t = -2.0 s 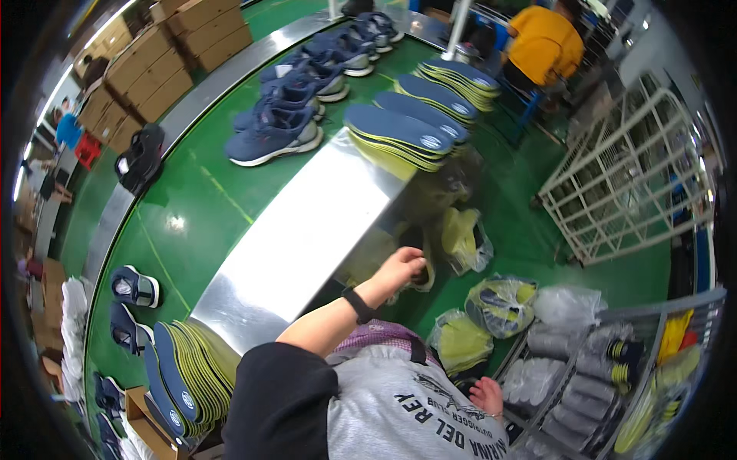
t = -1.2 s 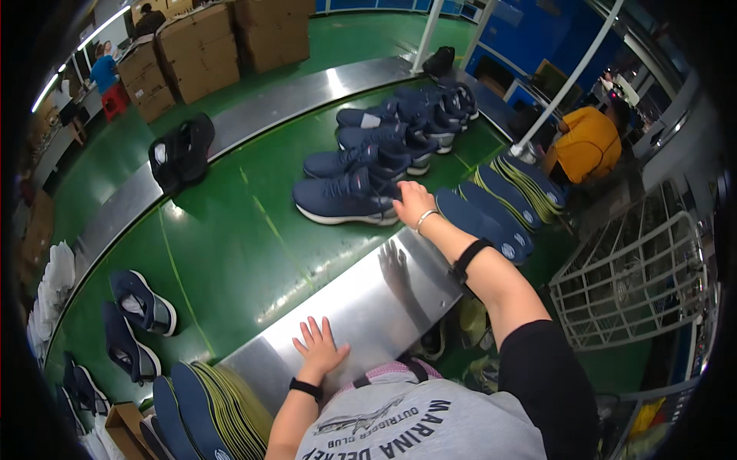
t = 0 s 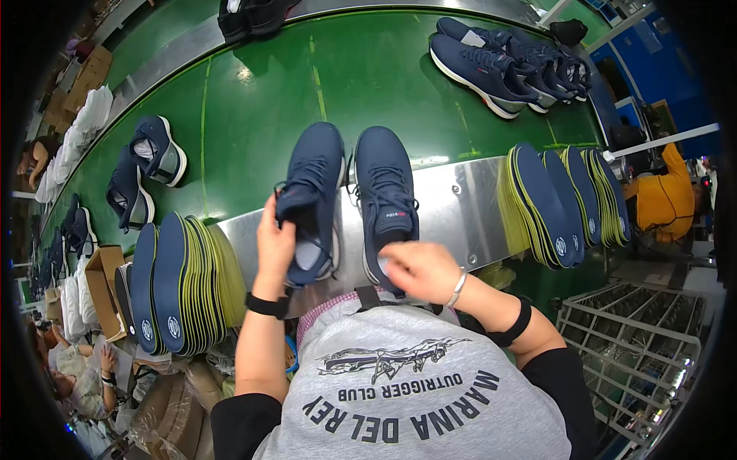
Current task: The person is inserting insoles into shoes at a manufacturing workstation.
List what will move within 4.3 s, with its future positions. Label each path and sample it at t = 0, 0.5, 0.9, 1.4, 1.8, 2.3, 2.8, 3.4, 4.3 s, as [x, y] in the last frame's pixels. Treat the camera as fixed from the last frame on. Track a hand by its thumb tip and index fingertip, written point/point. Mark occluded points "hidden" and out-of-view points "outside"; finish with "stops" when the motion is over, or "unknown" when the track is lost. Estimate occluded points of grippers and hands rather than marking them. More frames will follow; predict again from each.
navy sneaker (left foot): [311, 201] [302, 188] stops
navy sneaker (right foot): [386, 201] [387, 203] [405, 217] [410, 208] [415, 206] [414, 200] [415, 202] [412, 201] [395, 193]
blue and lime insole: hidden hidden hidden hidden hidden hidden [174, 290] [175, 272] [436, 176]
left hand: [287, 220]/[278, 191] [383, 225]/[397, 188] [387, 166]/[375, 149] [387, 153]/[377, 139] [392, 171]/[382, 141] [385, 167]/[380, 140] [347, 226]/[334, 186] [196, 297]/[164, 293] [465, 291]/[462, 243]
right hand: [389, 268]/[388, 256] [411, 228]/[406, 197] [401, 164]/[400, 171] [397, 148]/[396, 160] [401, 148]/[399, 158] [399, 145]/[399, 155] [436, 209]/[430, 193] [432, 210]/[427, 188] [453, 240]/[459, 206]

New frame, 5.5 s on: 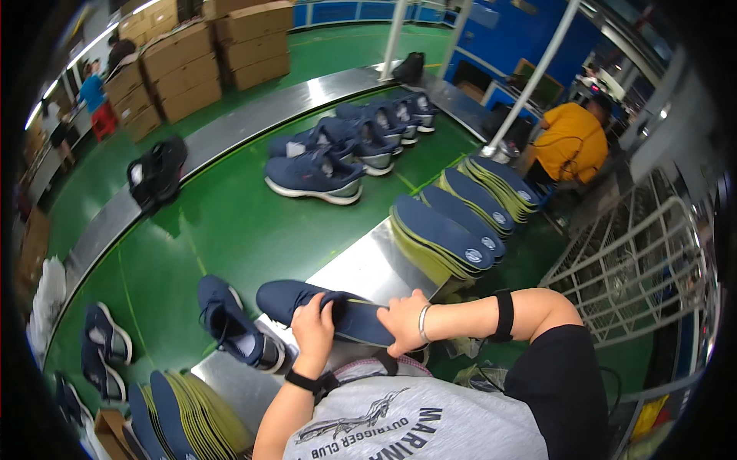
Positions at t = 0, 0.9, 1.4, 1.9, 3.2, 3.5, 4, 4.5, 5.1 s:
navy sneaker (left foot): [238, 324] [238, 324] [238, 324] [238, 324] [238, 324] [238, 324] [220, 336] [220, 341] [231, 338]
navy sneaker (right foot): [311, 308] [307, 316] [303, 314] [343, 283] [277, 315] stops
blue and lime insole: [143, 423] [143, 423] [143, 423] [143, 423] [263, 320] [264, 311] [294, 313] [304, 320] [298, 335]
left hand: [330, 303]/[324, 295] [322, 315]/[316, 305] [334, 308]/[326, 297] [166, 410]/[144, 406] [247, 335]/[227, 300] [220, 341]/[198, 319] [235, 353]/[219, 336] [187, 330]/[184, 332] [222, 319]/[210, 313]
right hand: [395, 348]/[392, 319] [334, 327]/[327, 319] [383, 350]/[373, 335] [387, 319]/[388, 300] [305, 335]/[302, 327] [275, 323]/[277, 323] [306, 312]/[312, 317] [318, 322]/[321, 319] [320, 344]/[324, 335]

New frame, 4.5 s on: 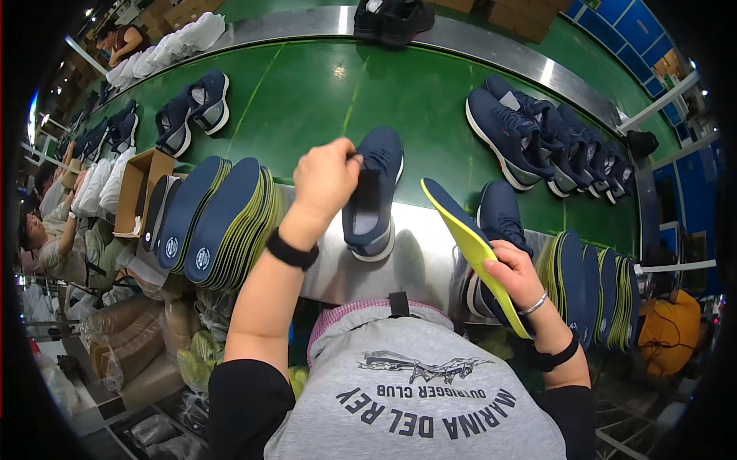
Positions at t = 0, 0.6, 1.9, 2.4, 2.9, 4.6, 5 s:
navy sneaker (left foot): [374, 193] [377, 198] [406, 218] [405, 216] [400, 209] [408, 223] [422, 247]
blue and lime insole: [472, 251] [455, 258] [436, 245] [441, 249] hidden [418, 254] [421, 265]
left hand: [356, 156]/[348, 155] [391, 178]/[383, 163] [415, 190]/[410, 203] [420, 192]/[408, 206] [414, 197]/[404, 207] [405, 220]/[390, 191] [420, 206]/[411, 181]
right hand: [487, 266]/[484, 264] [474, 284]/[479, 279] [458, 263]/[469, 263] [453, 286]/[467, 256] [422, 253]/[420, 248] [431, 240]/[436, 230] [428, 210]/[429, 207]

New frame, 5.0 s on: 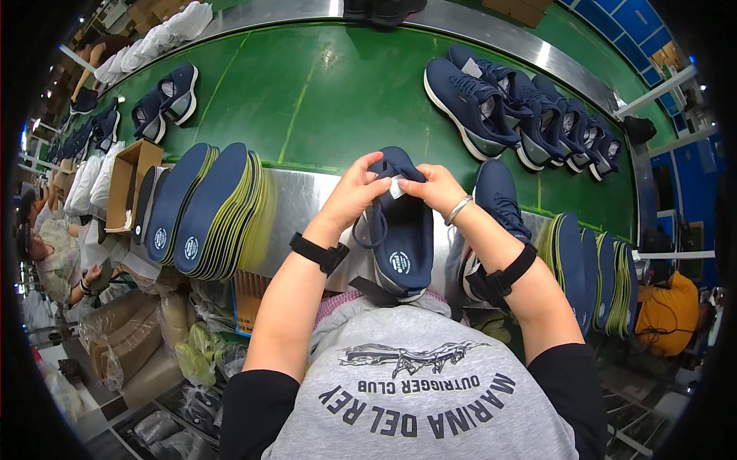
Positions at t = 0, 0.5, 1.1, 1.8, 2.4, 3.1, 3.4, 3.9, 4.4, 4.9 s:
navy sneaker (left foot): [398, 224] [402, 222] [412, 216] [384, 187] [288, 100] [282, 86] [282, 86] [282, 86] hidden hidden
navy sneaker (right foot): [496, 219] [496, 219] [496, 219] [442, 217] [341, 89] [353, 91] [353, 91] [353, 91] hidden hidden
blue and lime insole: hidden hidden [501, 278] [445, 266] hidden hidden hidden hidden hidden hidden
blue and lime insole: [401, 244] [404, 244] [426, 247] [404, 241] hidden hidden hidden hidden hidden hidden
left hand: [390, 180]/[382, 156] [396, 181]/[388, 158] [417, 214]/[422, 188] [431, 224]/[425, 183] [315, 77]/[304, 52] [391, 273]/[412, 231] unknown
right hand: [400, 185]/[403, 182] [404, 182]/[407, 184] [518, 249]/[539, 222] [452, 252]/[467, 232] [457, 265]/[461, 254] [414, 344]/[414, 338] [387, 372]/[388, 367] [384, 405]/[382, 399] [359, 422]/[355, 417] [332, 397]/[325, 388]

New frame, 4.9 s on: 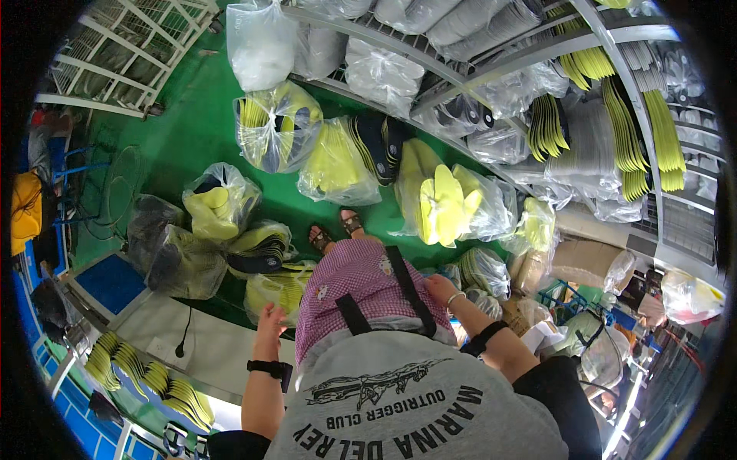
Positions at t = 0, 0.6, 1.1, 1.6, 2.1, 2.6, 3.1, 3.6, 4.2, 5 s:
left hand: [282, 306]/[275, 302] [319, 279]/[315, 280] [394, 184]/[390, 192] [381, 188]/[385, 191] [373, 198]/[377, 200] [384, 189]/[379, 192] [385, 178]/[378, 181] [384, 177]/[379, 174] [377, 178]/[369, 173] [417, 212]/[416, 209]
right hand: [424, 279]/[426, 280] [412, 280]/[417, 267] [408, 285]/[414, 268] [402, 285]/[410, 273] [405, 282]/[412, 269] [404, 285]/[412, 271] [403, 284]/[409, 272] [404, 284]/[409, 272] [403, 283]/[409, 270] [449, 221]/[456, 220]

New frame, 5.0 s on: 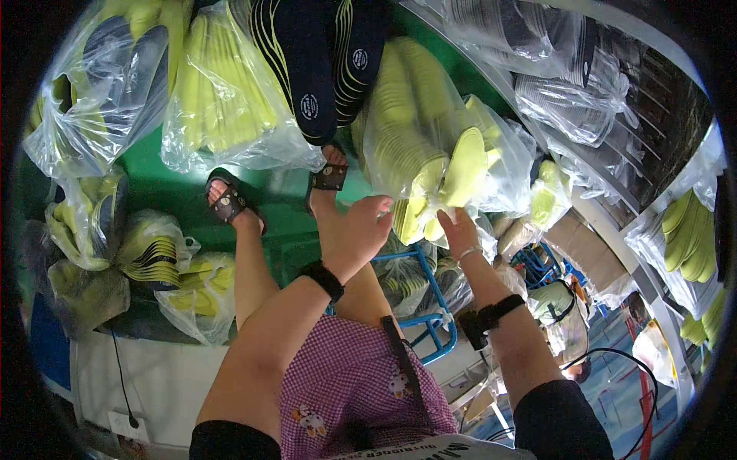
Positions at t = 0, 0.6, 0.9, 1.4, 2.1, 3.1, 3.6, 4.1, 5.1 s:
clear plastic bag of lime insoles: [417, 138] [410, 140] [406, 144] [404, 136] [406, 133] [403, 136] [400, 135] [405, 133] [406, 138]
left hand: [389, 212]/[386, 201] [433, 234]/[427, 234] [409, 212]/[412, 232] [411, 213]/[414, 211] [412, 184]/[422, 201] [425, 214]/[419, 217] [415, 204]/[418, 211] [406, 213]/[407, 230] [427, 225]/[430, 234]
right hand: [442, 213]/[452, 208] [469, 229]/[457, 231] [452, 221]/[454, 213] [418, 204]/[458, 164] [420, 192]/[426, 192] [425, 191]/[429, 190] [419, 187]/[421, 191] [422, 187]/[427, 185] [426, 185]/[432, 181]

